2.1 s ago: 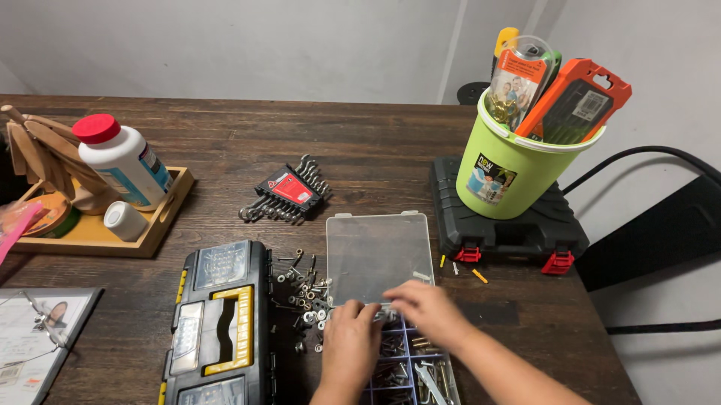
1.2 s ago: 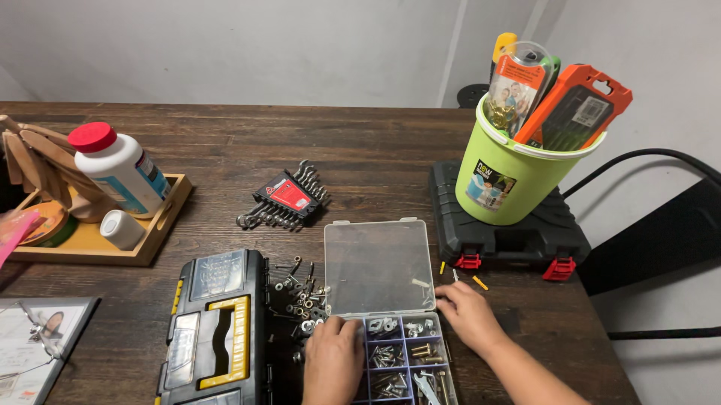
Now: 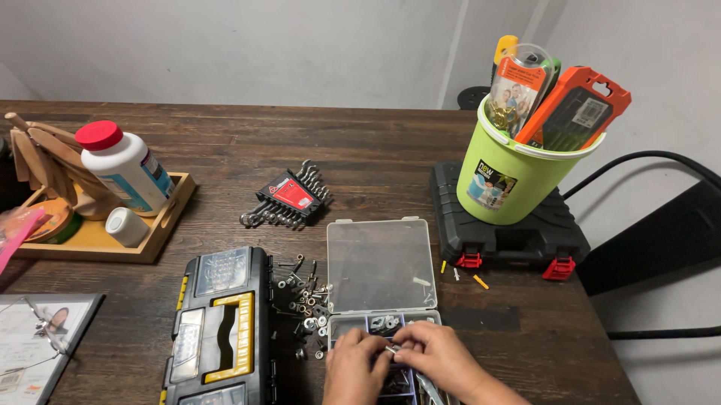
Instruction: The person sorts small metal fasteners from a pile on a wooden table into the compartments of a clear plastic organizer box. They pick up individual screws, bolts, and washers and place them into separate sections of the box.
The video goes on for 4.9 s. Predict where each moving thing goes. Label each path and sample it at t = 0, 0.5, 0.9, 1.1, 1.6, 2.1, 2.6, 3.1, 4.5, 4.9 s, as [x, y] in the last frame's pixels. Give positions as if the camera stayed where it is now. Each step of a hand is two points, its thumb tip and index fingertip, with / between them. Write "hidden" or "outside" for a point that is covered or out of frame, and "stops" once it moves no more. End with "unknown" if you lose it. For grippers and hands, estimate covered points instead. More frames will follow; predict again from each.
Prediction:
white plastic wall anchor: [421, 281] [421, 281] [421, 281] [431, 284] [457, 291] hidden hidden hidden hidden hidden
left hand: [387, 357]/[385, 342] [375, 356]/[372, 329] [371, 358]/[368, 327] [370, 358]/[367, 328] [381, 354]/[381, 331] [380, 335]/[378, 328] [380, 334]/[377, 310] [350, 357]/[352, 333] [383, 386]/[389, 361] [364, 381]/[372, 355]
right hand: [397, 356]/[396, 341] [451, 302]/[448, 286] [438, 300]/[429, 278] [441, 299]/[443, 292] [456, 300]/[457, 298] [431, 331]/[424, 322] [434, 338]/[430, 331] [417, 324]/[416, 312] [446, 310]/[444, 294] [449, 300]/[454, 298]

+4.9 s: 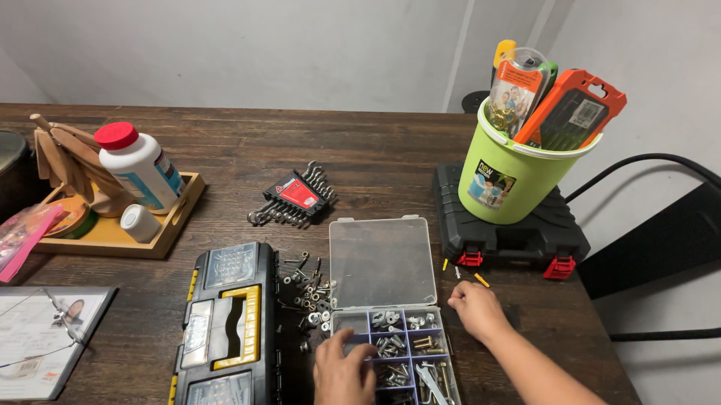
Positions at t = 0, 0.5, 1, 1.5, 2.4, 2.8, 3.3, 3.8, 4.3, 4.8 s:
left hand: [365, 373]/[373, 349] [371, 376]/[380, 353] [371, 373]/[378, 354] [367, 376]/[373, 354] [373, 375]/[379, 352] [369, 374]/[375, 355] [369, 376]/[374, 353] [386, 380]/[392, 359] [381, 372]/[387, 350] [346, 374]/[327, 331]
right hand: [449, 298]/[454, 296] [416, 345]/[418, 339] [457, 347]/[450, 329] [436, 327]/[434, 321] [407, 371]/[410, 361] [460, 379]/[451, 361] [490, 360]/[489, 353] [467, 285]/[471, 266] [480, 293]/[480, 283] [475, 289]/[475, 278]

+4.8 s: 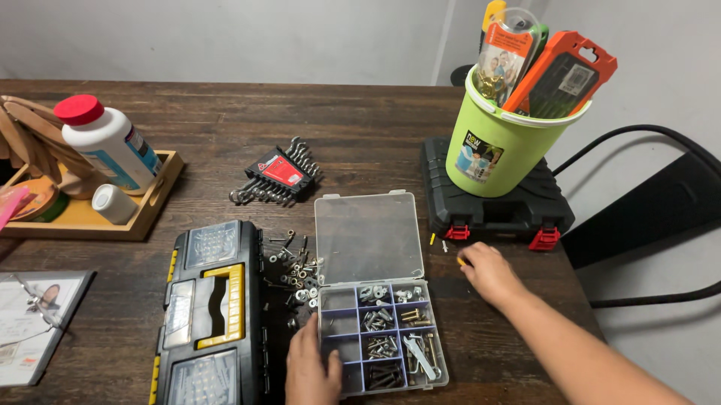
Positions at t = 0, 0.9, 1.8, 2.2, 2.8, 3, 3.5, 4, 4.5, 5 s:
clear plastic organizer box: [372, 283] [375, 291] [396, 286] [390, 284] stops
orange wall plug: [461, 262] [384, 307] [404, 301] stops
left hand: [335, 355]/[315, 314] [325, 362]/[317, 331] [316, 332]/[312, 300] [306, 329]/[305, 310] [318, 341]/[320, 324] [359, 363]/[360, 347] [358, 378]/[363, 360] [309, 330]/[313, 313] [307, 318]/[308, 307] [303, 318]/[309, 312]
right hand: [463, 268]/[462, 257] [385, 301]/[385, 295] [443, 308]/[444, 294] [359, 302]/[356, 289] [337, 268]/[338, 262] [394, 319]/[393, 317] [385, 383]/[389, 373] [316, 321]/[307, 308] [319, 320]/[321, 318] [341, 303]/[340, 297]

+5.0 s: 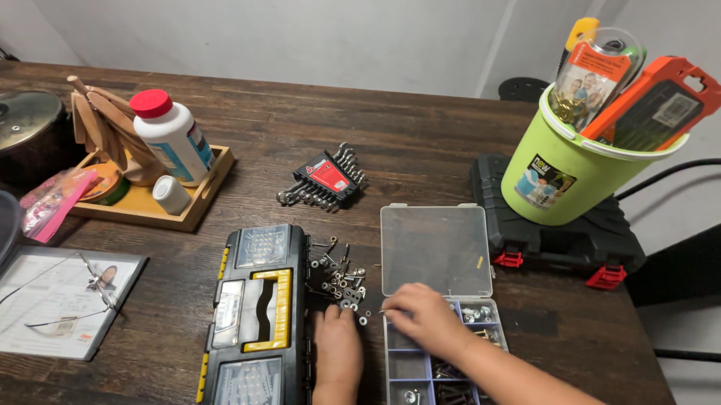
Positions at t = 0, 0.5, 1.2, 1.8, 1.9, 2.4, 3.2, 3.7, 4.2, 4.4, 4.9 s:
left hand: [343, 323]/[349, 317] [351, 314]/[352, 315] [354, 321]/[354, 305] [355, 300]/[357, 301] [356, 299]/[357, 300] [387, 305]/[390, 297] [352, 313]/[352, 312] [353, 323]/[353, 316] [360, 318]/[356, 307] [378, 308]/[380, 303] [351, 334]/[356, 317]
right hand: [389, 315]/[388, 308] [435, 322]/[436, 318] [434, 303]/[425, 295] [457, 297]/[447, 289] [464, 296]/[454, 289] [460, 301]/[450, 295] [378, 320]/[377, 314] [372, 307]/[371, 308] [368, 319]/[366, 316] [382, 285]/[377, 280] [421, 387]/[425, 387]

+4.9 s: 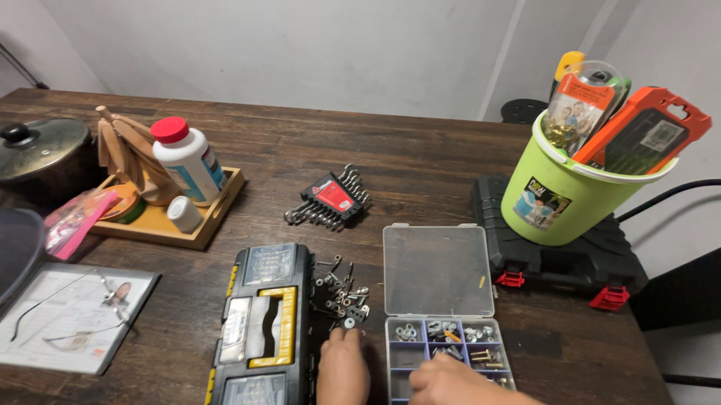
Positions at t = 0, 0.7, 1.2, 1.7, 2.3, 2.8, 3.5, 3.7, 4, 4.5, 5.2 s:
left hand: [350, 350]/[356, 334] [345, 353]/[350, 349] [350, 364]/[348, 353] [357, 370]/[352, 366] [402, 323]/[398, 320] [380, 330]/[381, 307] [354, 313]/[356, 309] [356, 319]/[357, 314] [364, 314]/[363, 314] [368, 311]/[371, 310] [365, 313]/[369, 311]
right hand: outside [412, 345]/[405, 325] [356, 336]/[346, 325] [357, 332]/[362, 332] [417, 334]/[415, 328] [424, 329]/[418, 318] [467, 338]/[458, 327] [467, 338]/[459, 329] [467, 339]/[458, 330] [465, 339]/[457, 331] [460, 338]/[451, 331]

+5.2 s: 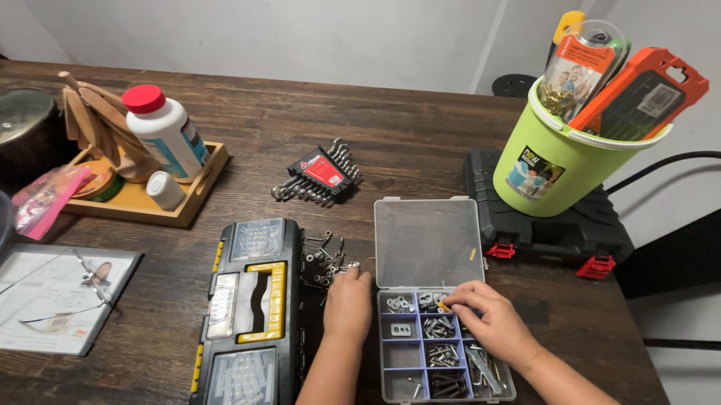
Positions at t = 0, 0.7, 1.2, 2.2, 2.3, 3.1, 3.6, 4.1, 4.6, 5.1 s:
black and yellow toolbox: [251, 304] [251, 304] [251, 304] [232, 293] stops
left hand: [361, 288]/[365, 286] [365, 282]/[365, 286] [390, 293]/[394, 288] [313, 263]/[321, 256] [312, 261]/[319, 255] [336, 336]/[340, 325] [344, 332]/[346, 326] [400, 307]/[401, 298] [328, 303]/[329, 293] [311, 274]/[318, 261]
right hand: [456, 309]/[447, 302] [461, 312]/[453, 304] [452, 309]/[443, 302] [476, 310]/[467, 303] [477, 310]/[467, 303] [358, 317]/[360, 311] [360, 317]/[359, 315] [417, 308]/[416, 300] [372, 305]/[373, 297] [366, 292]/[366, 297]

